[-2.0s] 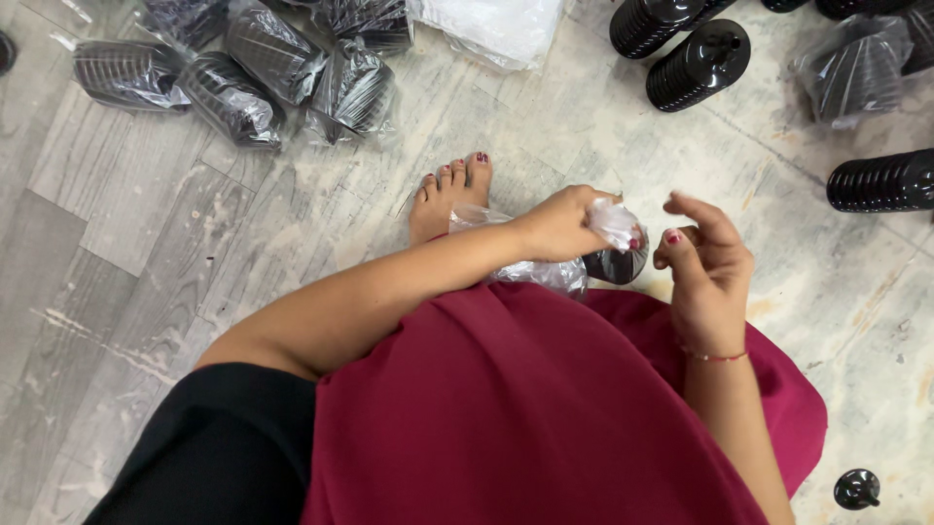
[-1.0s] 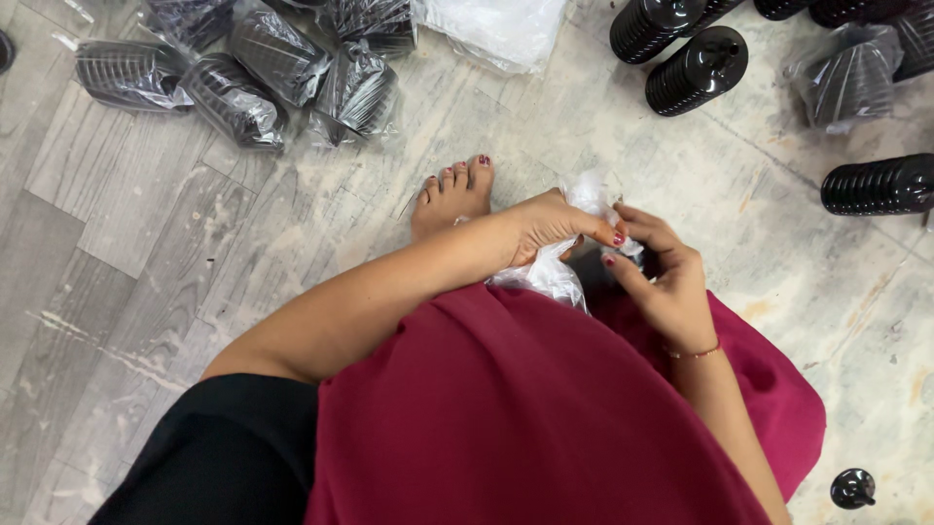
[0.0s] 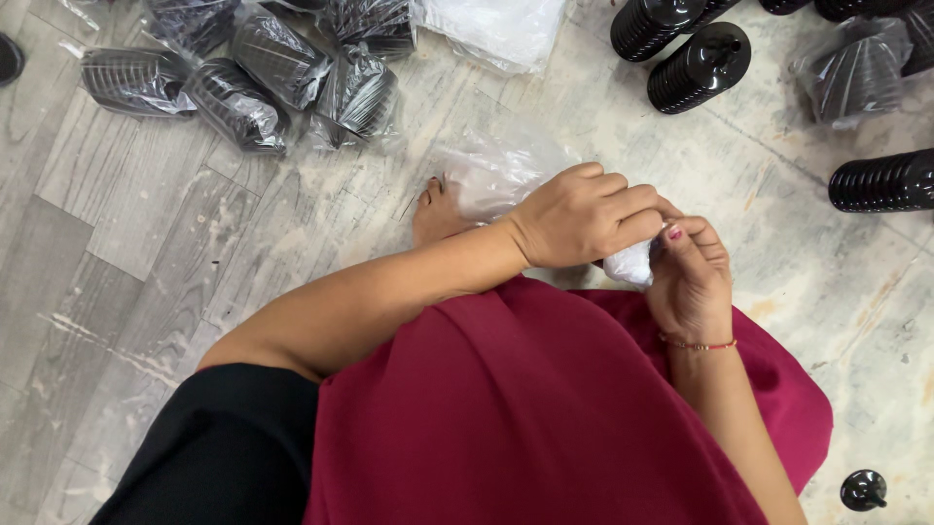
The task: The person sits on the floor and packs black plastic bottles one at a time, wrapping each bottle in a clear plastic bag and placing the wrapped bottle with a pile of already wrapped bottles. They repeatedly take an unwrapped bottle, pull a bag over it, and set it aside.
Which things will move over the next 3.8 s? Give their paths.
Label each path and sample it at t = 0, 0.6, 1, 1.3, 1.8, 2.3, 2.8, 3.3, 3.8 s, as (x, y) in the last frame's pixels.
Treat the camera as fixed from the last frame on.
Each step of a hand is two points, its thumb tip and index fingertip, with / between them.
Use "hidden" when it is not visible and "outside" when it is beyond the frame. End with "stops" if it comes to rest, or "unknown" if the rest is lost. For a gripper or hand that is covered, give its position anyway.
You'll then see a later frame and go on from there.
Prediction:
black ribbed bottle in clear bag: (630, 257) (647, 237) (604, 258) (594, 265) (595, 263) (589, 261) (590, 257) (611, 234) (633, 236)
bunch of clear plastic bags: (504, 175) (496, 176) (537, 263) (527, 265) (527, 265) (533, 260) (506, 215) (544, 254) (473, 183)
left hand: (642, 221)/(641, 221) (629, 216)/(630, 213) (629, 233)/(636, 230) (615, 235)/(616, 229) (616, 237)/(609, 223) (608, 228)/(611, 221) (602, 230)/(609, 211) (614, 214)/(621, 197) (611, 197)/(622, 190)
right hand: (676, 227)/(674, 223) (676, 222)/(680, 225) (643, 233)/(647, 227) (634, 245)/(630, 242) (631, 241)/(624, 219) (626, 240)/(628, 234) (611, 249)/(616, 234) (589, 252)/(645, 191) (599, 239)/(655, 195)

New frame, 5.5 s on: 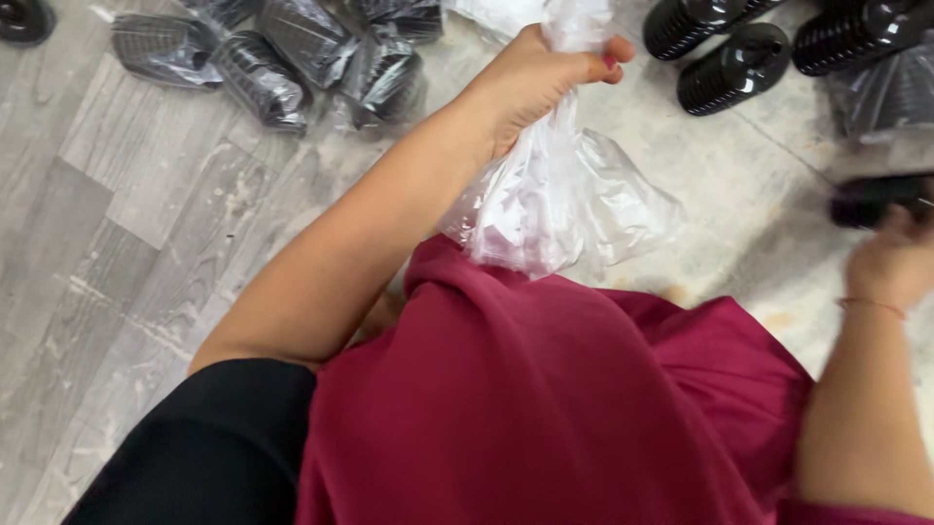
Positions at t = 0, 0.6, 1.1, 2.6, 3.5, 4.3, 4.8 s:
bunch of clear plastic bags: (543, 182) (593, 229) (592, 253) (550, 264) (476, 181) (516, 156) (487, 148)
black ribbed plastic bottle: (883, 201) hidden hidden hidden (591, 209) (625, 241) (657, 189)
clear plastic bag: hidden hidden (678, 268) (679, 262) (580, 223) (636, 234) (666, 189)
left hand: (601, 70)/(616, 57) (653, 124)/(692, 112) (658, 151)/(694, 135) (608, 159)/(598, 205) (548, 192)/(567, 161) (624, 178)/(629, 163) (626, 161)/(640, 153)
right hand: (880, 205)/(904, 176) (745, 203)/(741, 185) (716, 222)/(698, 197) (790, 234)/(751, 261) (633, 199)/(625, 197) (696, 242)/(702, 237) (705, 216)/(736, 200)

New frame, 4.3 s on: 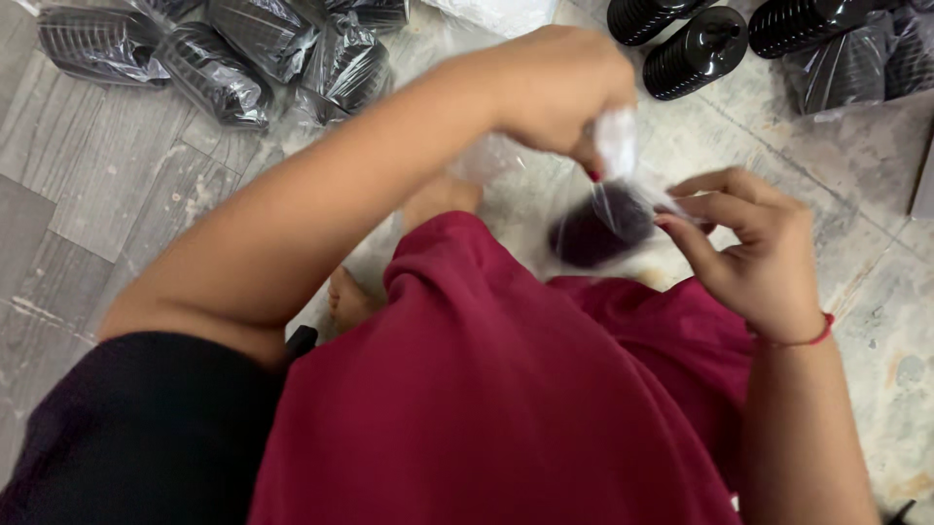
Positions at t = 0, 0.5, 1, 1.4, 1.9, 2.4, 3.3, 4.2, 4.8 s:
bunch of clear plastic bags: (489, 146) (459, 139) (474, 95) (511, 210) (512, 245) (498, 250) (491, 245) (527, 257) (517, 263)
black ribbed plastic bottle: (601, 226) (631, 173) (622, 170) (705, 95) (584, 241) (599, 213) (588, 229) (600, 227) (589, 242)
clear plastic bag: (610, 219) (637, 173) (634, 164) (713, 83) (589, 234) (601, 213) (589, 228) (601, 225) (591, 239)
left hand: (597, 164)/(601, 149) (597, 147)/(610, 139) (628, 137)/(637, 119) (637, 118)/(621, 137) (632, 178)/(617, 202) (601, 216)/(615, 205) (587, 227)/(606, 215) (606, 201)/(600, 206) (599, 226)/(603, 217)
right hand: (667, 223)/(673, 218) (675, 198)/(703, 181) (693, 162)/(694, 152) (708, 166)/(690, 173) (637, 208)/(639, 208) (630, 219)/(637, 215) (623, 224)/(607, 193) (634, 210)/(635, 212) (613, 234)/(610, 215)

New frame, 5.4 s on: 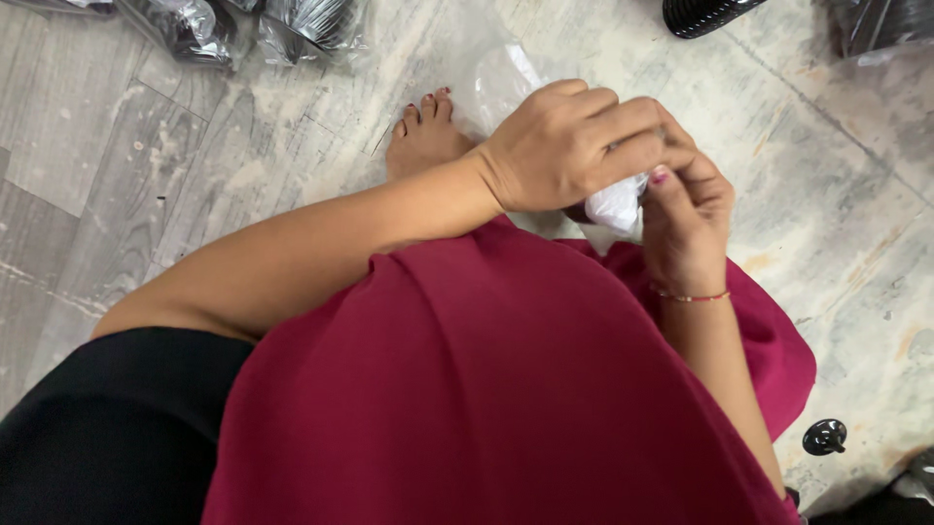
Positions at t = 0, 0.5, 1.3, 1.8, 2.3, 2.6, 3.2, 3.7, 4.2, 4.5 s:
bunch of clear plastic bags: (504, 85) (495, 83) (483, 151) (479, 178) (482, 186) (484, 194) (502, 212) (456, 123) (469, 85) (474, 82)
black ribbed plastic bottle: (591, 207) (592, 215) (587, 201) (576, 189) (572, 194) (565, 206) (576, 199) (599, 191) (585, 205) (635, 162)
clear plastic bag: (595, 206) (596, 214) (592, 198) (579, 189) (574, 194) (567, 205) (577, 198) (599, 191) (591, 202) (635, 162)
left hand: (636, 149)/(644, 148) (628, 149)/(623, 146) (627, 164)/(622, 151) (603, 179)/(608, 161) (599, 184)/(597, 174) (594, 186)/(593, 174) (589, 170)/(589, 166) (587, 161)/(597, 138) (619, 144)/(616, 139) (618, 154)/(614, 151)
right hand: (661, 170)/(646, 171) (649, 164)/(645, 163) (652, 157)/(658, 158) (623, 180)/(619, 179) (615, 178)/(606, 156) (605, 184)/(605, 175) (600, 195)/(609, 179) (568, 199)/(603, 162) (652, 163)/(638, 152) (654, 163)/(649, 174)

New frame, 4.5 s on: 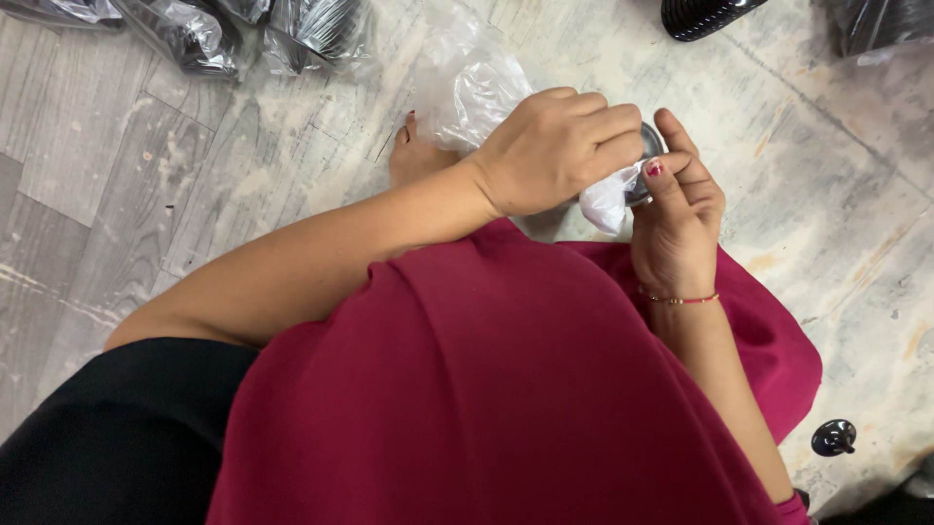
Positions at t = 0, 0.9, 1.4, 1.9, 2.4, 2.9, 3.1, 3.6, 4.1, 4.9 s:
bunch of clear plastic bags: (474, 88) (504, 125) (519, 144) (577, 191) (562, 204) (540, 213) (535, 218) (525, 214) (513, 218) (489, 194)
black ribbed plastic bottle: (708, 15) (708, 15) (670, 51) (630, 166) stops
clear plastic bag: hidden hidden hidden hidden (609, 186) (629, 174) (613, 188) (615, 178) (616, 183) (577, 209)
right hand: (655, 164)/(651, 175) (679, 93)/(727, 38) (678, 79)/(694, 28) (655, 170)/(671, 137) (647, 168)/(650, 170) (724, 170)/(723, 159) (676, 170)/(673, 159) (678, 164)/(670, 160) (713, 165)/(699, 158) (639, 190)/(658, 201)

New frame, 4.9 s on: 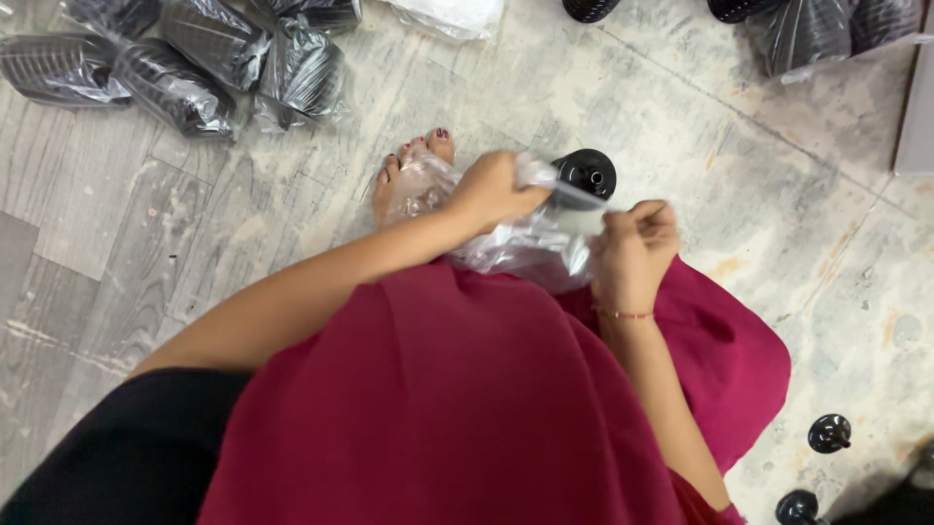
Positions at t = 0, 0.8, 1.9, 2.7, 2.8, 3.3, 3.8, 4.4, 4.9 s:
bunch of clear plastic bags: (474, 226) (441, 159) (430, 127) (423, 124) (461, 205) (485, 221) (481, 238) (444, 198) (435, 187)
black ribbed plastic bottle: (582, 181) (550, 188) (565, 192) (552, 244) (648, 114) (559, 215) (560, 212) (562, 230) (555, 234)
clear plastic bag: (558, 233) (539, 206) (596, 188) (574, 239) (671, 112) (571, 210) (561, 207) (553, 228) (545, 230)
left hand: (541, 193)/(533, 181) (568, 147)/(562, 129) (555, 153)/(575, 141) (558, 159)/(552, 152) (574, 135)/(560, 139) (608, 174)/(601, 185) (564, 194)/(581, 186) (556, 209)/(562, 197) (553, 210)/(560, 197)
right hand: (613, 210)/(632, 219) (613, 169)/(579, 173) (640, 197)/(652, 177) (632, 193)/(626, 195) (650, 173)/(640, 178) (621, 180)/(623, 177) (599, 208)/(603, 203) (583, 209)/(587, 197) (573, 206)/(563, 193)

